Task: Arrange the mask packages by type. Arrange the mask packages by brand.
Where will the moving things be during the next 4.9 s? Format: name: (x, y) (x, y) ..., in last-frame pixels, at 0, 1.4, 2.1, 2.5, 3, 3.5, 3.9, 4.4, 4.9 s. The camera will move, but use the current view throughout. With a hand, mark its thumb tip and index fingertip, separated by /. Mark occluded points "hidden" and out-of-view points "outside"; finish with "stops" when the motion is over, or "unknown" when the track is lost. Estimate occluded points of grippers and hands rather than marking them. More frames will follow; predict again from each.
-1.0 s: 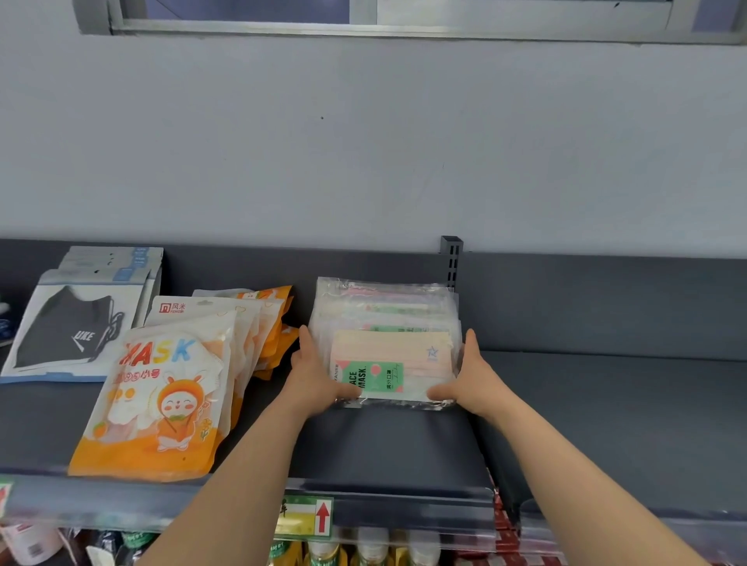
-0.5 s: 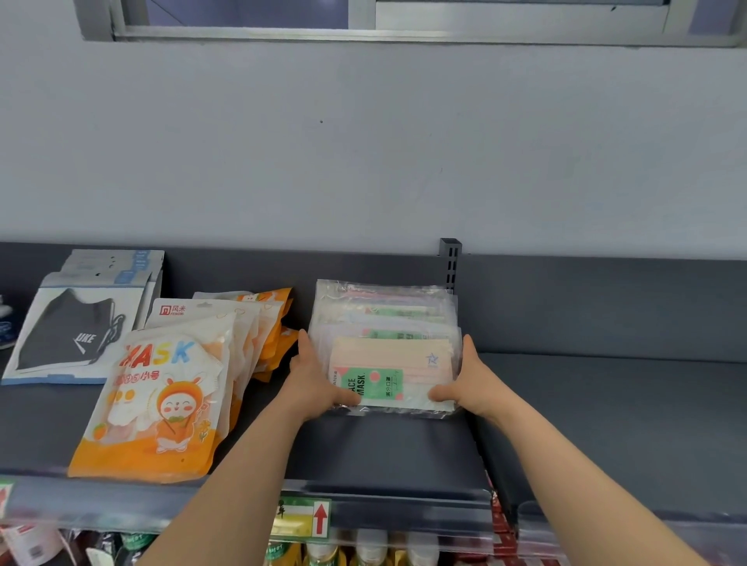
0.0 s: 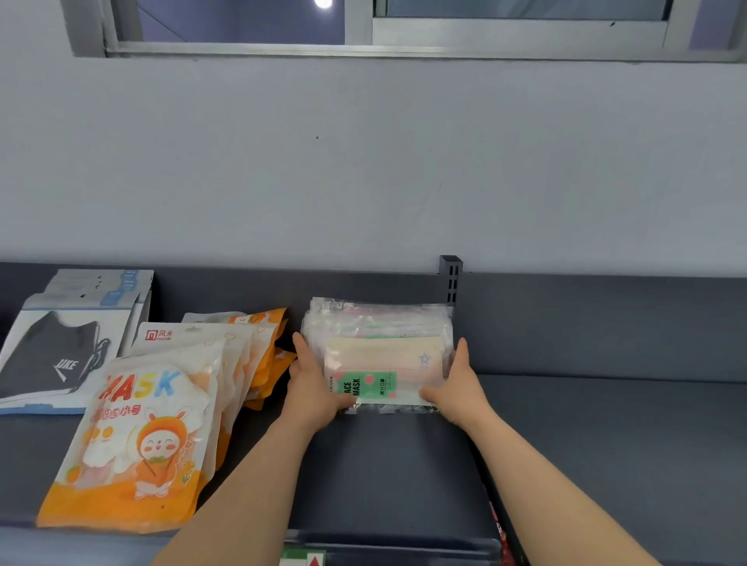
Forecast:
stack of orange children's mask packs: (155, 420) (155, 420) (166, 423) (171, 418) (172, 418) (181, 419) (182, 416) (183, 418) (160, 421)
left hand: (357, 396)/(293, 329) (336, 388)/(323, 352) (103, 461)/(60, 383) (93, 503)/(113, 396) (81, 506)/(101, 398) (86, 507)/(98, 384) (90, 490)/(95, 393) (80, 454)/(91, 396) (49, 428)/(48, 376)
right hand: (428, 396)/(465, 338) (388, 407)/(439, 342) (177, 427)/(226, 383) (137, 473)/(194, 405) (142, 471)/(211, 408) (160, 508)/(229, 431) (167, 482)/(246, 406) (160, 456)/(239, 402) (118, 404)/(168, 361)

